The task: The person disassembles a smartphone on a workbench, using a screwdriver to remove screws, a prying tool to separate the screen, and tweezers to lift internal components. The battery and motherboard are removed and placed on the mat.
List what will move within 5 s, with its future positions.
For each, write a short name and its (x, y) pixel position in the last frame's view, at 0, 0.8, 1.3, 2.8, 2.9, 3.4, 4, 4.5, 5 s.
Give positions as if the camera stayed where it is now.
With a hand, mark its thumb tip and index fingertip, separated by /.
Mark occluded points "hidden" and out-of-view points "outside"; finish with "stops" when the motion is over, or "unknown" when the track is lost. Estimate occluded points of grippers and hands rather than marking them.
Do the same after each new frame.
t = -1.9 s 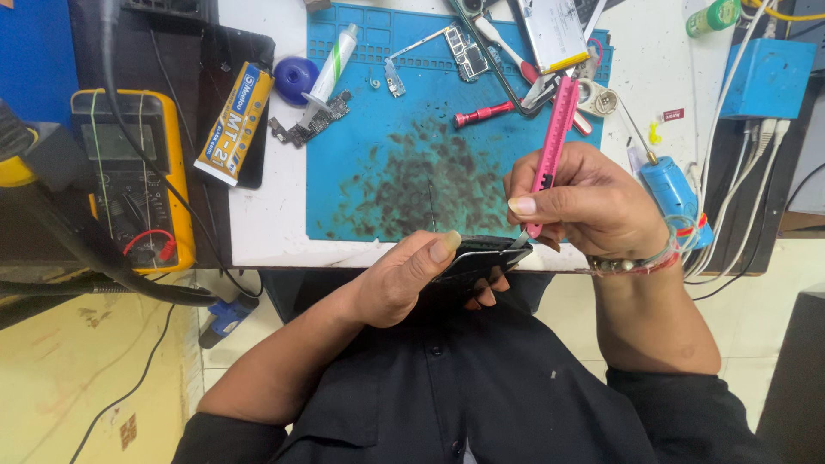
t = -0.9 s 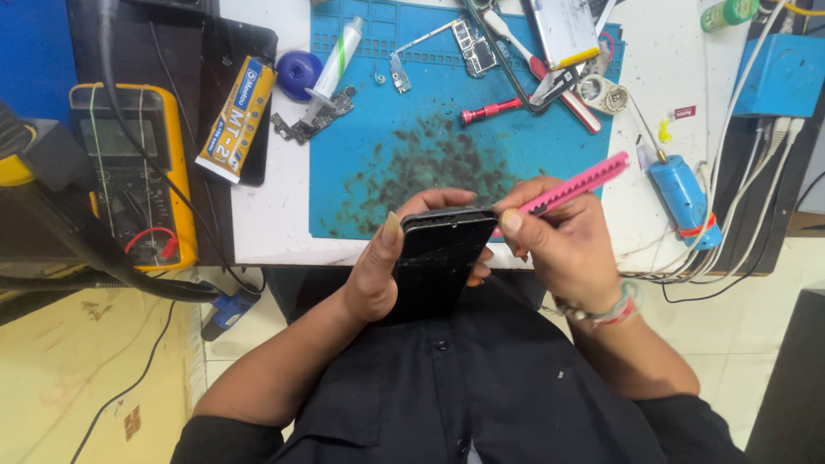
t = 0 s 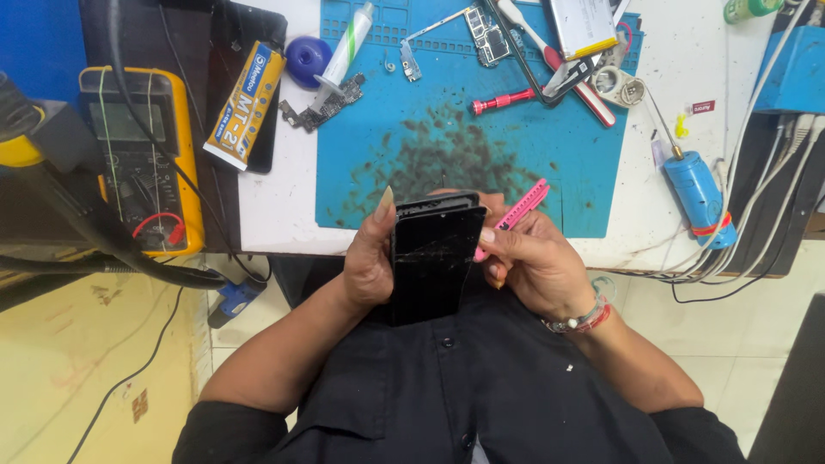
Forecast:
pink utility knife: (513, 218) (529, 205) (528, 212) (588, 156) (581, 160) (614, 149) (611, 118) stops
smartphone body frame: (432, 258) (452, 217) (450, 218) (379, 208) (378, 207) (382, 204) (394, 200) stops
green-backed phone display panel: (434, 266) (488, 218) (496, 201) (493, 171) (493, 173) (488, 167) stops
left hand: (389, 181)/(441, 203) (502, 269)/(472, 172) (499, 276)/(473, 182) (386, 274)/(349, 158) (378, 269)/(348, 154) (386, 271)/(360, 146) (412, 269)/(383, 143) (419, 266)/(385, 144) (412, 268)/(383, 145)
right hand: (491, 232)/(484, 232) (511, 238)/(493, 204) (512, 213)/(509, 203) (561, 174)/(556, 173) (559, 175)/(555, 175) (592, 155)/(586, 157) (522, 171)/(538, 143) (437, 186)/(436, 165) (553, 143)/(569, 126)

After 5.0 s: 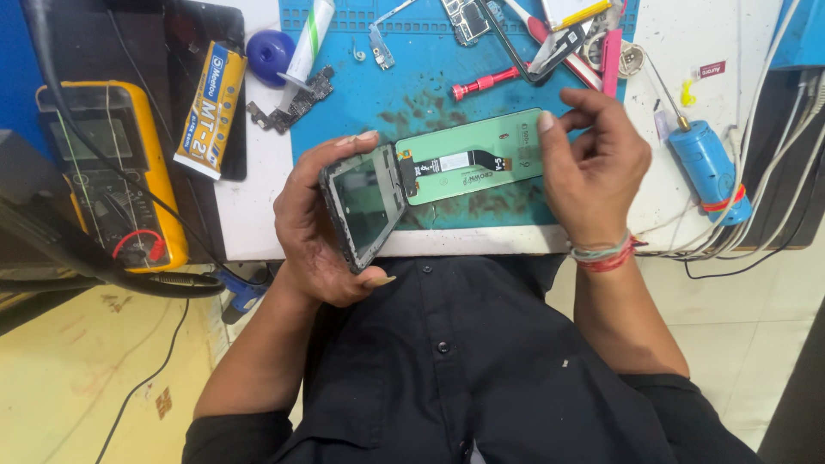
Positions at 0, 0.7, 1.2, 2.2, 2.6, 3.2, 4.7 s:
smartphone body frame: (365, 205) (364, 203) (365, 204) (369, 206) (369, 207) (377, 211) (323, 99)
green-backed phone display panel: (470, 156) (470, 156) (470, 156) (470, 157) (467, 158) (467, 161) (441, 250)
left hand: (386, 277)/(347, 142) (392, 280)/(349, 141) (392, 286)/(355, 142) (399, 292)/(363, 146) (401, 291)/(363, 144) (412, 294)/(372, 151) (161, 108)/(377, 41)
right hand: (548, 118)/(565, 97) (558, 117)/(570, 108) (515, 146)/(531, 131) (515, 143)/(527, 133) (475, 200)/(486, 128) (473, 204)/(481, 127) (450, 255)/(444, 209)

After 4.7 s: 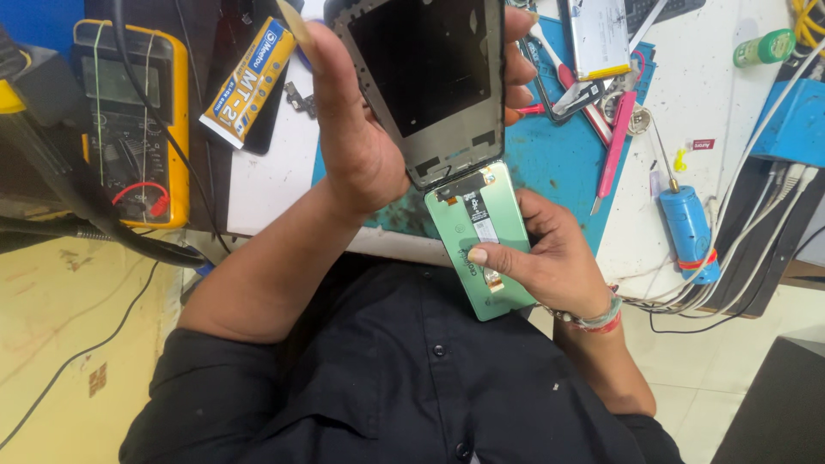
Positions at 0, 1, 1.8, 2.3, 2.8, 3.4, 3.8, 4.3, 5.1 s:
smartphone body frame: (427, 75) (438, 72) (429, 71) (420, 71) (420, 70) (415, 70) (413, 68) (415, 90) (417, 114)
green-backed phone display panel: (482, 241) (479, 253) (477, 251) (477, 249) (476, 247) (473, 246) (472, 245) (543, 235) (697, 68)
blue rotary glue remover tool: (690, 233) (690, 233) (690, 233) (690, 233) (690, 233) (690, 233) (690, 233) (690, 233) (697, 218)
left hand: (287, 44)/(480, 38) (312, 17)/(488, 33) (286, 23)/(464, 39) (277, 38)/(466, 30) (284, 33)/(468, 31) (276, 37)/(452, 30) (275, 29)/(441, 24) unknown
right hand: (474, 255)/(472, 212) (472, 262)/(463, 227) (472, 257)/(464, 221) (469, 254)/(462, 221) (467, 253)/(460, 219) (466, 251)/(459, 219) (465, 246)/(455, 216) (539, 229)/(541, 208) (668, 222)/(712, 206)

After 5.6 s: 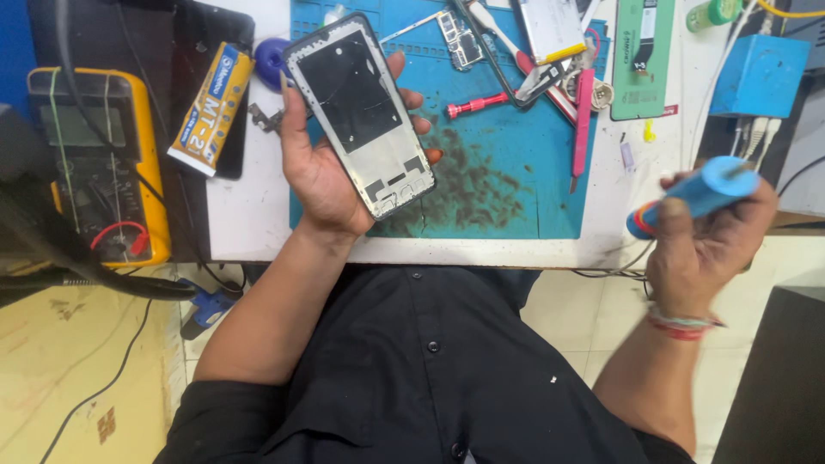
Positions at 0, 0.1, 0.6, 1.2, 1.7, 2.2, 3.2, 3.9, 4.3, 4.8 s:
smartphone body frame: (360, 116) (356, 118) (321, 113) (310, 114) (308, 115) (304, 113) (312, 109) (328, 117) (334, 120) (419, 187)
blue rotary glue remover tool: (691, 198) (669, 208) (483, 251) (475, 251) (452, 264) (441, 267) (411, 250) (394, 239) (387, 233) (521, 167)
left hand: (276, 93)/(395, 67) (268, 95)/(392, 66) (223, 123)/(345, 57) (212, 128)/(329, 61) (208, 135)/(330, 62) (191, 155)/(318, 60) (215, 135)/(333, 58) (243, 139)/(347, 65) (254, 144)/(364, 70) (396, 154)/(449, 150)
right hand: (658, 211)/(693, 186) (646, 211)/(664, 177) (464, 254)/(494, 221) (462, 255)/(488, 224) (443, 273)/(466, 238) (430, 279)/(451, 241) (401, 263)/(421, 223) (383, 254)/(401, 211) (377, 248)/(392, 203) (475, 183)/(506, 139)

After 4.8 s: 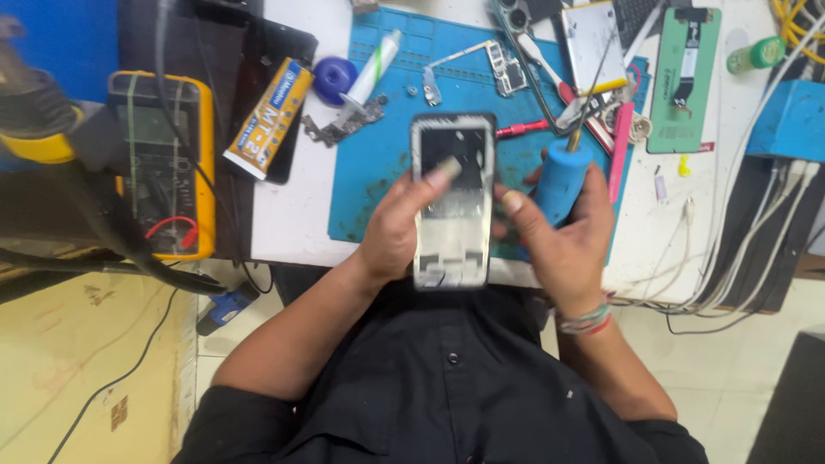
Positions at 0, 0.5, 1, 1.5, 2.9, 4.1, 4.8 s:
smartphone body frame: (452, 201) (474, 257) (476, 250) (477, 251) (470, 248) (425, 172) (398, 152)
blue rotary glue remover tool: (558, 188) (565, 202) (563, 199) (562, 192) (563, 199) (497, 249) (475, 270)
left hand: (433, 168)/(483, 167) (478, 241)/(493, 243) (477, 236)/(493, 238) (475, 220)/(499, 208) (473, 206)/(495, 201) (347, 124)/(427, 95) (292, 120)/(392, 66)
right hand: (507, 200)/(539, 161) (535, 194)/(548, 168) (532, 189)/(547, 165) (530, 180)/(548, 156) (538, 187)/(545, 167) (480, 262)/(503, 218) (456, 285)/(467, 249)

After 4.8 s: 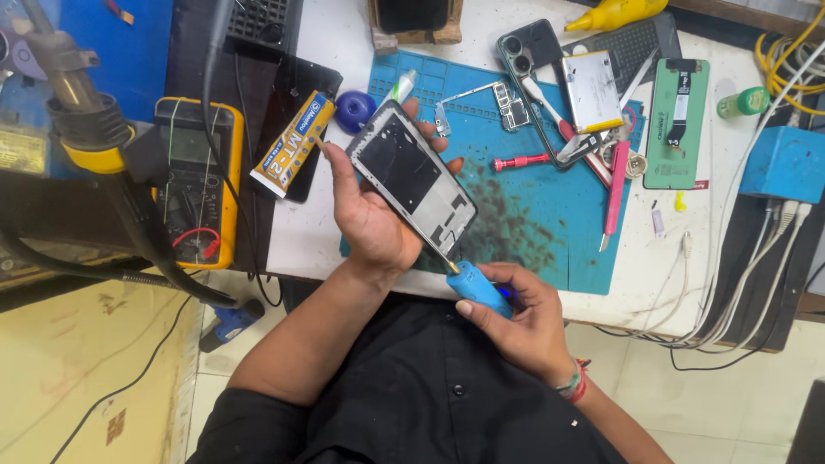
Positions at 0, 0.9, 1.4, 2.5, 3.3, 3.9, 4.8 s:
smartphone body frame: (412, 179) (413, 185) (406, 181) (371, 157) (423, 194) (413, 174) (468, 200)
blue rotary glue remover tool: (481, 293) (457, 275) (477, 289) (498, 302) (537, 280) (521, 279) (587, 208)
left hand: (320, 148)/(410, 104) (336, 165)/(419, 119) (317, 157)/(404, 112) (266, 133)/(365, 88) (370, 108)/(464, 142) (323, 142)/(411, 104) (393, 150)/(506, 174)
right hand: (463, 307)/(473, 273) (439, 293)/(452, 255) (454, 303)/(472, 266) (480, 311)/(503, 282) (527, 293)/(533, 267) (504, 274)/(502, 247) (557, 229)/(570, 192)

